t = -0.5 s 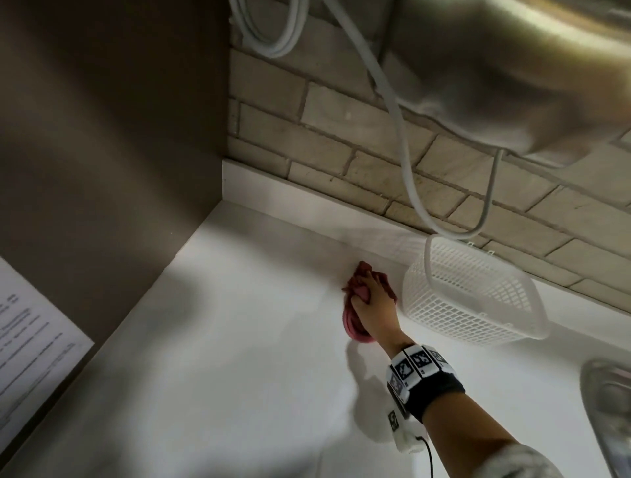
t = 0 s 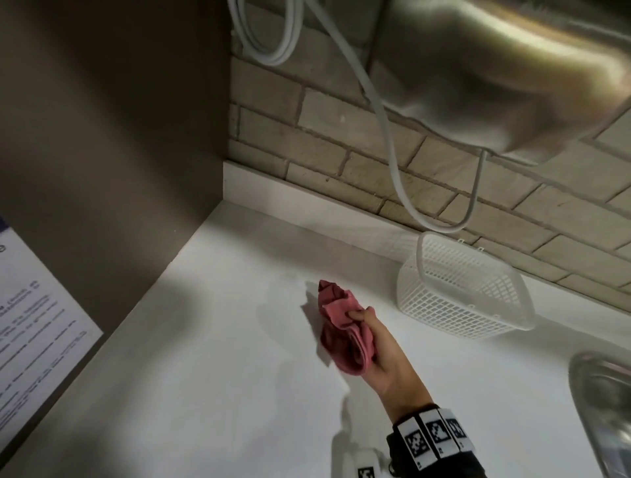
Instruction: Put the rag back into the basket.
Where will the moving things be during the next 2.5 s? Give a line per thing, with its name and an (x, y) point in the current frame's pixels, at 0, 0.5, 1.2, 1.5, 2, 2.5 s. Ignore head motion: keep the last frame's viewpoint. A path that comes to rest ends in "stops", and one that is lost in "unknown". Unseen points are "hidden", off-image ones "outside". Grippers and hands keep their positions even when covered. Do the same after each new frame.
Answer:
red cloth rag: hidden hidden (262, 320) (266, 318) (269, 300) (272, 315)

